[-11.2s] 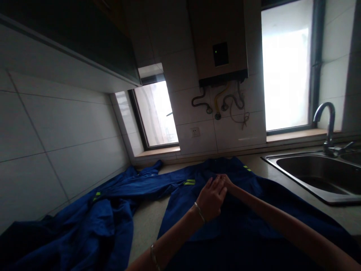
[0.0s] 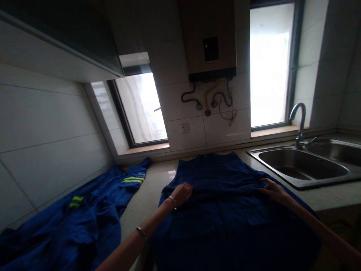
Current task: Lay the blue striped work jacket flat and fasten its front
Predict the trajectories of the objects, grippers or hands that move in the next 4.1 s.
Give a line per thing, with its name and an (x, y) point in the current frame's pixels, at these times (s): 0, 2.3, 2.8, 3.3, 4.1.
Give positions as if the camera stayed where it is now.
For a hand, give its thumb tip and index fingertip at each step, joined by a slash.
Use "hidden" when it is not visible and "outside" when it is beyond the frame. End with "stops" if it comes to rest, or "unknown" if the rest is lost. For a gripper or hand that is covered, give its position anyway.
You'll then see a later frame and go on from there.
blue work jacket with reflective stripes: (223, 211) (221, 206) (220, 194) (218, 193) (221, 197)
left hand: (192, 191)/(194, 192) (165, 192)/(171, 186) (163, 191)/(169, 188) (160, 191)/(164, 187) (163, 208)/(172, 187)

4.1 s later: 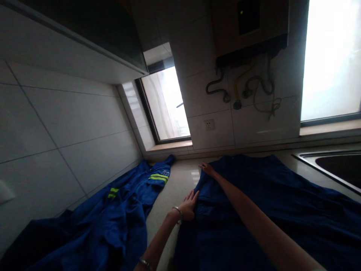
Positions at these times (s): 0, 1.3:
blue work jacket with reflective stripes: (262, 215) (256, 219)
left hand: (190, 216)/(199, 193) (208, 198)/(208, 187)
right hand: (200, 167)/(201, 163) (271, 190)/(273, 178)

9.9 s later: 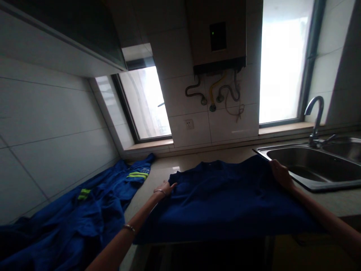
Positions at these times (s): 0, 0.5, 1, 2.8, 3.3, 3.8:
blue work jacket with reflective stripes: (223, 202) (223, 199) (223, 198) (224, 206) (261, 191) (293, 178)
left hand: (176, 182)/(169, 186) (168, 174)/(166, 176) (174, 179)/(169, 176) (154, 179)/(160, 182) (162, 200)/(168, 191) unknown

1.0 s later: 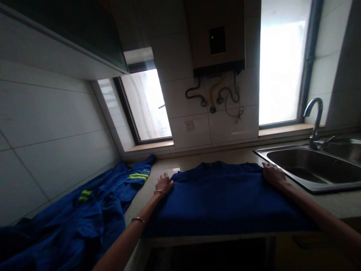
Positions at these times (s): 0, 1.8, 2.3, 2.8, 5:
blue work jacket with reflective stripes: (223, 199) (223, 206) (260, 191) (292, 180) (287, 177)
blue work jacket with reflective stripes: (103, 212) (103, 212) (103, 212) (103, 212) (144, 225)
left hand: (174, 180)/(169, 177) (154, 180)/(160, 183) (162, 201)/(168, 192) unknown

